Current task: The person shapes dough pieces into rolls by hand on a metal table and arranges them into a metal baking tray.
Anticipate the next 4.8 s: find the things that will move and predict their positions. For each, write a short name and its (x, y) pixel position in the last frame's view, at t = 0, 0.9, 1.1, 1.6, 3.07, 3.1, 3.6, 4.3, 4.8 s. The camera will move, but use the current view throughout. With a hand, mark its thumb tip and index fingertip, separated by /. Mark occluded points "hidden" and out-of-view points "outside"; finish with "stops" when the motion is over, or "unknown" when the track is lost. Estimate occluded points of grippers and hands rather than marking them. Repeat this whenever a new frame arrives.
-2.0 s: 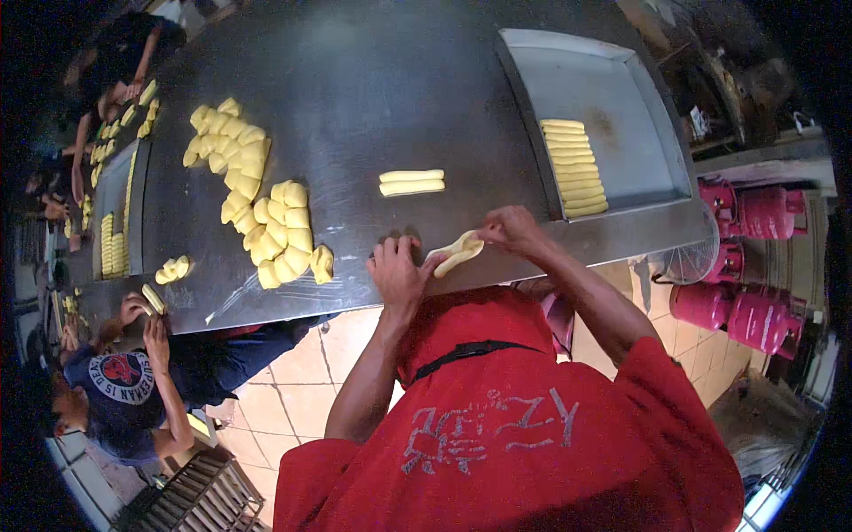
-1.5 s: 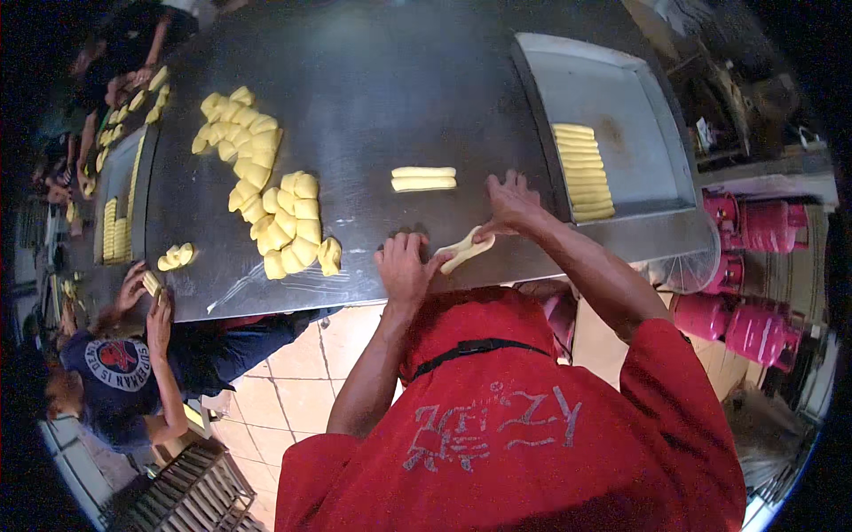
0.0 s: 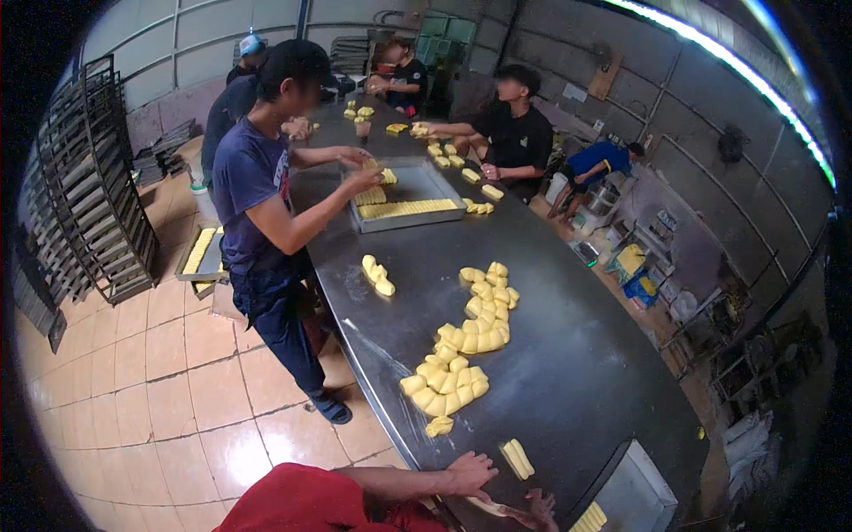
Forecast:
yellow dough piece: (495, 508) (500, 501) (497, 502) (548, 439) stops
yellow dough piece: hidden hidden hidden hidden (541, 470) (541, 472) (525, 478) (540, 490) (534, 499)
left hand: (486, 500)/(493, 471) (489, 498)/(488, 475) (479, 498)/(486, 484) (531, 439)/(536, 429) (544, 465)/(544, 448) (544, 462)/(544, 447) (526, 464)/(529, 446) (550, 485)/(552, 476) (541, 497)/(543, 490)
right hand: (497, 517)/(530, 495) (536, 491)/(526, 492) (524, 493)/(517, 494) (561, 475)/(563, 468) (540, 479)/(548, 464) (543, 480)/(550, 466) (526, 481)/(534, 463) (550, 491)/(547, 484) (542, 502)/(541, 499)

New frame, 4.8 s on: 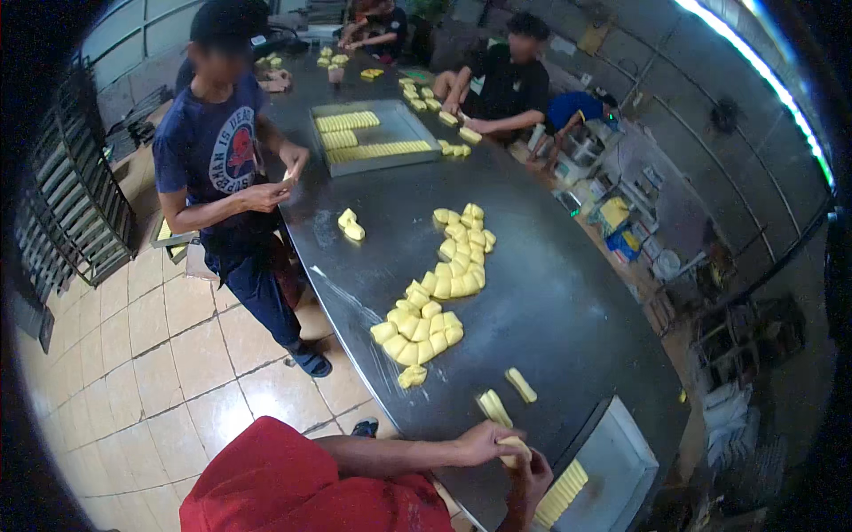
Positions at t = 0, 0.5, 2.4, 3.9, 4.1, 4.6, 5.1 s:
yellow dough piece: (514, 451) (491, 456) (463, 461) (461, 461) (462, 462) (458, 457) (455, 456)
left hand: (521, 450)/(522, 441) (492, 455)/(495, 444) (465, 459)/(474, 428) (456, 450)/(459, 422) (461, 464)/(465, 429) (452, 452)/(456, 427) (458, 446)/(459, 422)
right hand: (522, 454)/(521, 451) (491, 462)/(502, 454) (691, 496)/(696, 487) (477, 469)/(517, 459) (464, 471)/(505, 453) (468, 468)/(513, 457) (464, 457)/(503, 446)

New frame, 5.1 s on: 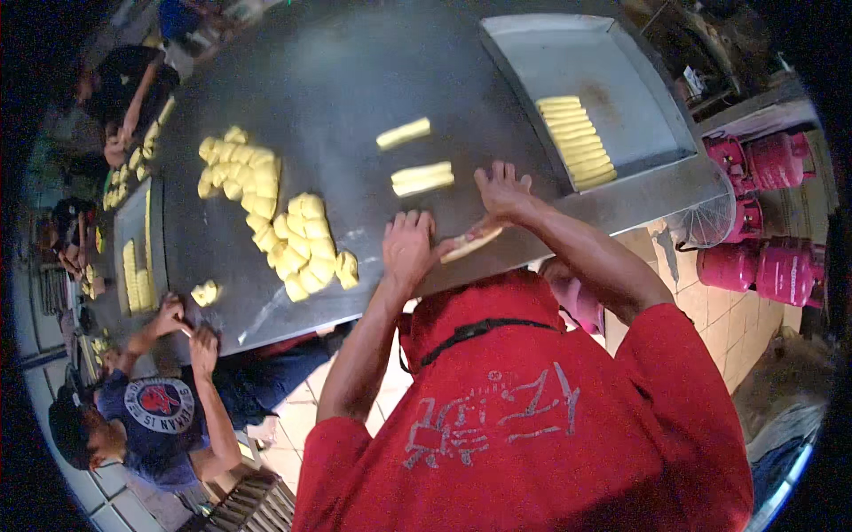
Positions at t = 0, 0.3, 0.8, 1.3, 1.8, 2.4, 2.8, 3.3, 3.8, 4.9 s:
yellow dough piece: (403, 133) (403, 133) (403, 133) (406, 140) (457, 215) (461, 227) (463, 232) (470, 198) (403, 151) (403, 151)
yellow dough piece: (471, 243) (469, 244) (466, 236) (465, 237) (465, 237) (464, 239) (466, 241) (478, 205) (402, 162) (402, 162)
yellow dough piece: hidden hidden hidden hidden hidden hidden hidden hidden (314, 259) (455, 159)
left hand: (456, 241)/(427, 229) (461, 243)/(432, 226) (454, 235)/(427, 225) (382, 154)/(368, 142) (434, 230)/(429, 221) (447, 250)/(436, 238) (452, 257)/(438, 232) (437, 219)/(436, 204) (315, 247)/(304, 253) (457, 154)/(447, 140)
right hand: (477, 232)/(486, 180) (478, 232)/(491, 186) (479, 219)/(493, 187) (440, 139)/(437, 130) (484, 205)/(475, 193) (486, 219)/(474, 207) (489, 229)/(484, 216) (509, 175)/(501, 162) (468, 132)/(469, 122) (464, 154)/(455, 153)

